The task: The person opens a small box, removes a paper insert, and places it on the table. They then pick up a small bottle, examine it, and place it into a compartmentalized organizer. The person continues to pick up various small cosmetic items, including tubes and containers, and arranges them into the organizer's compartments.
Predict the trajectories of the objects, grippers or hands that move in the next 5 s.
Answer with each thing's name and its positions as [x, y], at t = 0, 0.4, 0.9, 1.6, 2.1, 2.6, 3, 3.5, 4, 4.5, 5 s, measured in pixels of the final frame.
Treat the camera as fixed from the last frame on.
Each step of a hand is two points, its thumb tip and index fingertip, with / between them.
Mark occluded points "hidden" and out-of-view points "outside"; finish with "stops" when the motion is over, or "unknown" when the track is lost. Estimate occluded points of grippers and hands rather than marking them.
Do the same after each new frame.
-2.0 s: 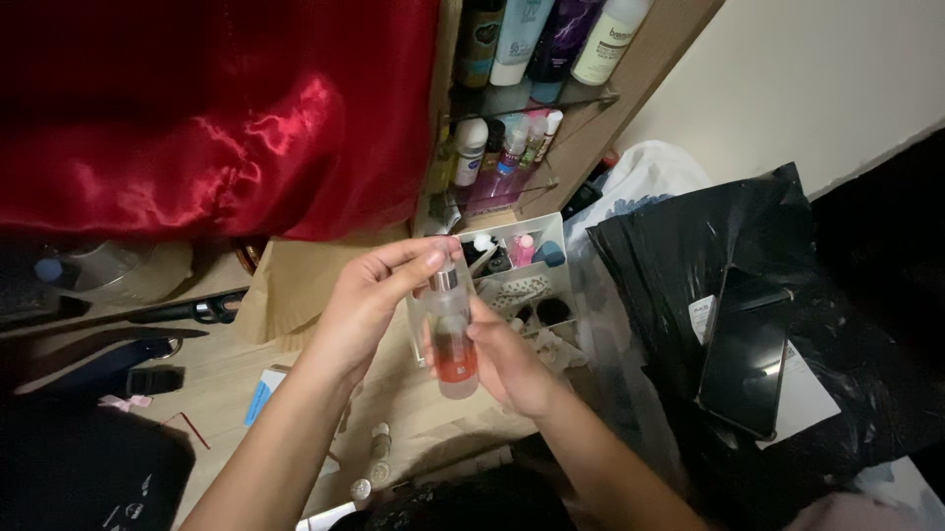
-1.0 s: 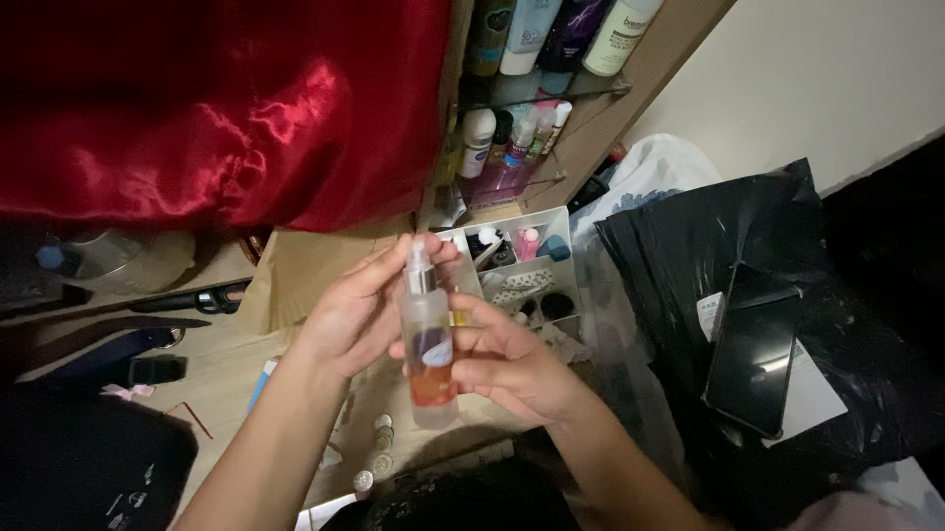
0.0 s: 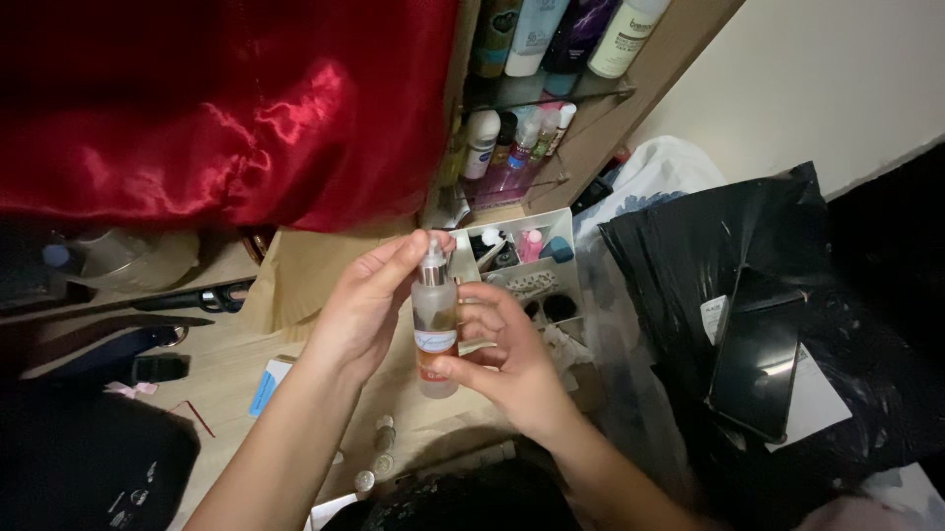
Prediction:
clear spray bottle with orange liquid: [434, 320] [435, 324] [436, 327] [460, 306] [446, 231] [408, 232] stops
slim yellow perfume vial with gold cap: hidden hidden hidden hidden [456, 309] [456, 309] [456, 309] [456, 309] [456, 288] [488, 295] [472, 257]
thin pen-like stick with black tips: hidden hidden hidden [424, 288] [424, 288] [424, 288] [424, 288] [424, 288] [444, 266] [400, 285] [402, 295]
thin silver metal tool: hidden hidden hidden hidden [443, 311] [443, 311] [443, 311] [443, 312] [443, 314] [443, 315] [429, 329]
left hand: [414, 238]/[443, 247] [414, 234]/[449, 246] [416, 234]/[450, 250] [419, 245]/[441, 241] [385, 269]/[393, 260] [399, 296]/[406, 276] [410, 298]/[414, 278] [436, 310]/[422, 291] [438, 299]/[425, 289] [442, 317]/[460, 310] [437, 325]/[443, 319]
right hand: [438, 366]/[455, 290] [442, 370]/[456, 292] [445, 374]/[454, 297] [459, 334]/[471, 279] [442, 253]/[443, 211] [413, 253]/[421, 210] [413, 257]/[429, 232] [458, 272]/[459, 269] [445, 295]/[462, 281] [494, 273]/[473, 269] [476, 259]/[477, 240]

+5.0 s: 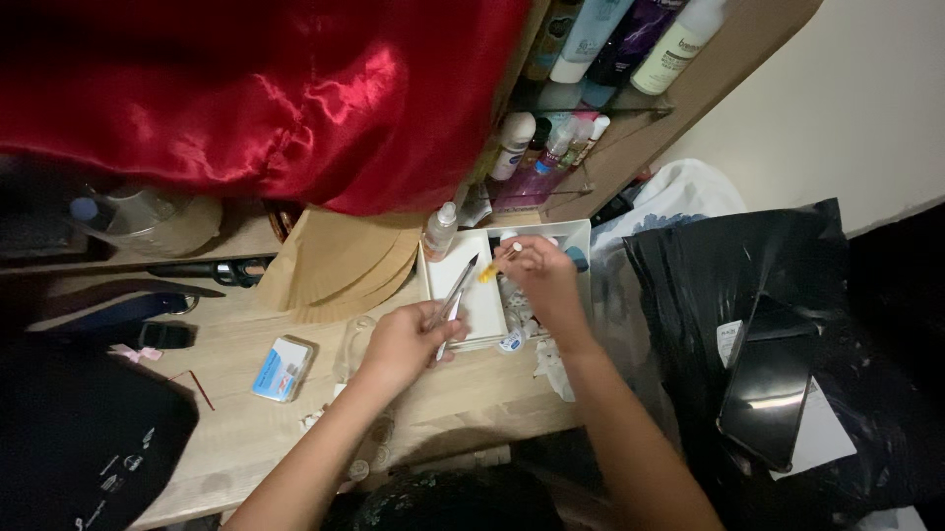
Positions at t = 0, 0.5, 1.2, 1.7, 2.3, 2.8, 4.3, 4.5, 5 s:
slim yellow perfume vial with gold cap: [499, 264] [478, 234] [492, 245] [480, 323] [484, 325] [611, 184] [600, 159] stops
thin pen-like stick with black tips: [452, 296] [444, 296] [452, 292] [494, 291] [468, 294] [476, 296] [487, 294] stops
left hand: [456, 327]/[461, 322] [446, 331]/[452, 325] [436, 316]/[449, 321] [468, 318]/[485, 328] [455, 315]/[462, 323] [446, 316]/[450, 329] [448, 325]/[452, 329] stops
right hand: [500, 266]/[503, 246] [479, 240]/[479, 222] [504, 239]/[511, 222] [498, 307]/[501, 286] [499, 305]/[507, 293] [606, 188]/[630, 175] [571, 188]/[582, 179] [553, 204]/[571, 178] [545, 208]/[584, 174]

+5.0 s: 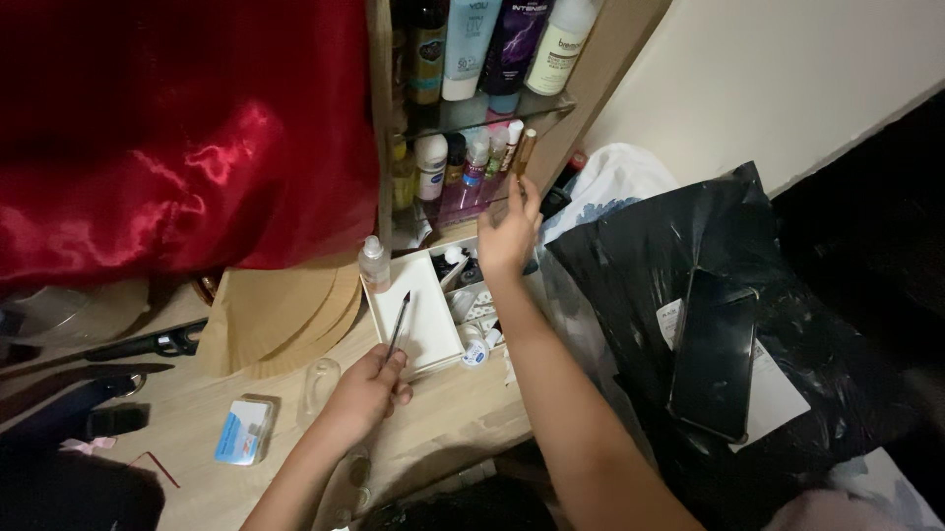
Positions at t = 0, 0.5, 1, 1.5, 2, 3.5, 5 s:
thin pen-like stick with black tips: [397, 327] [397, 328] [396, 329] [395, 327] [393, 326] [418, 307] [436, 312]
thin silver metal tool: hidden hidden hidden hidden hidden [489, 338] [433, 334]
left hand: [402, 354]/[411, 363] [402, 354]/[410, 365] [403, 355]/[410, 366] [402, 353]/[408, 367] [400, 352]/[407, 364] [425, 338]/[424, 340] [438, 358]/[410, 309]
right hand: [483, 216]/[513, 177] [484, 212]/[518, 169] [486, 213]/[517, 165] [487, 212]/[515, 169] [485, 219]/[515, 177] [508, 312]/[501, 314] [478, 313]/[473, 296]

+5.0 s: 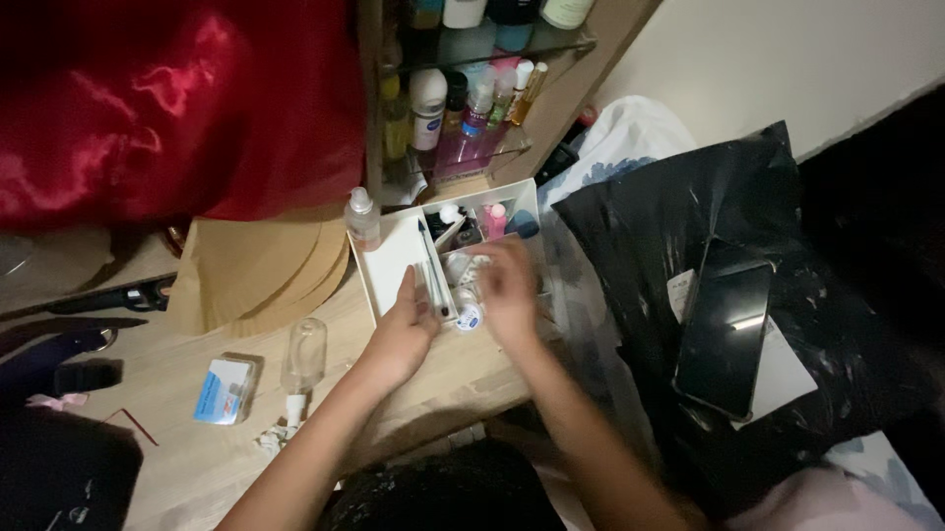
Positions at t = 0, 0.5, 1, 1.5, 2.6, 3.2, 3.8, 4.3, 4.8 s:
small white square box: hidden [458, 267] [458, 267] [458, 267] [465, 264] [482, 281] [501, 340] [458, 357] [417, 352]
white organizer drawer: hidden hidden hidden hidden [423, 336] [423, 336] [423, 336] [431, 367] [429, 368]
round white jar lid with blue label: [468, 319] [468, 319] [468, 319] [473, 324] [470, 349] stops
left hand: [436, 316]/[407, 265] [394, 324]/[398, 272] [367, 328]/[381, 283] [376, 333]/[390, 289] [418, 373]/[430, 364] [424, 384]/[438, 382] [426, 336]/[426, 342] [433, 385]/[446, 383] [431, 395]/[444, 390]
right hand: [479, 271]/[475, 253] [525, 271]/[527, 237] [497, 295]/[499, 274] [468, 329]/[464, 296] [455, 273]/[479, 255] [484, 282]/[490, 271] [512, 338]/[520, 319] [475, 358]/[482, 350] [444, 350]/[444, 337]

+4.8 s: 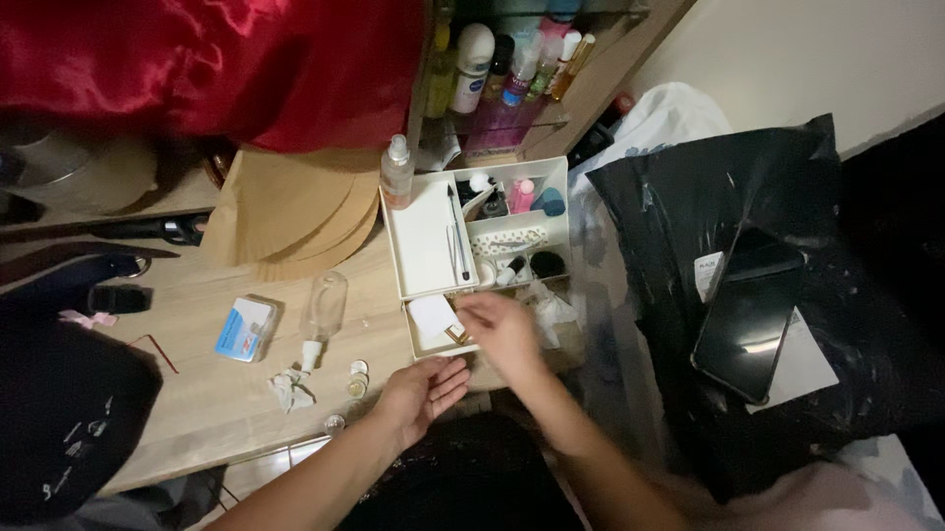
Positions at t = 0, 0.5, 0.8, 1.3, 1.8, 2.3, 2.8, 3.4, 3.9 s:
white organizer drawer: [442, 333] [438, 298] stops
round white jar lid with blue label: [484, 317] [484, 317] [484, 317] [487, 318] [511, 283] [506, 283] [488, 271] [491, 274] [486, 285]
left hand: [440, 360]/[453, 357] [433, 301]/[448, 297] [436, 310]/[446, 297] [443, 333]/[461, 319] [453, 354]/[464, 347] [452, 355]/[462, 352] [451, 358]/[461, 353] [490, 335]/[483, 298] [475, 354]/[483, 333]
right hand: [459, 316]/[460, 304] [527, 315]/[522, 314] [522, 330]/[522, 327] [486, 336]/[498, 309] [495, 309]/[506, 275] [485, 288]/[496, 277] [483, 278]/[493, 257] [486, 281]/[490, 255] [478, 301]/[476, 266]

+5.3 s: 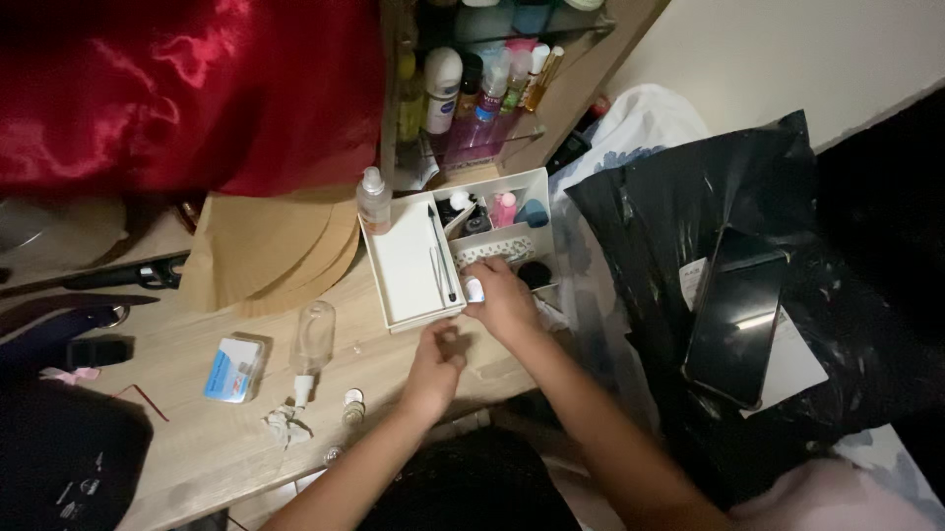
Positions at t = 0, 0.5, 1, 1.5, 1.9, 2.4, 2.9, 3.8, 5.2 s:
round white jar lid with blue label: [474, 289] [473, 292] [476, 291] [492, 294] [472, 351] [462, 356] [460, 362] [459, 362] hidden
small white cream jar: hidden hidden hidden [481, 289] [463, 349] [459, 359] [457, 364] [458, 365] hidden
left hand: [461, 355]/[453, 323] [435, 319]/[437, 325] [437, 319]/[437, 326] [436, 319]/[437, 327] [450, 368]/[451, 349] [453, 354]/[449, 347] [447, 356]/[444, 355] [453, 359]/[448, 357] [445, 377]/[449, 361]
right hand: [467, 311]/[466, 274] [465, 309]/[470, 264] [464, 309]/[480, 254] [473, 306]/[502, 251] [461, 366]/[475, 324] [449, 373]/[446, 335] [465, 334]/[463, 336] [467, 318]/[470, 329] [435, 343]/[442, 343]

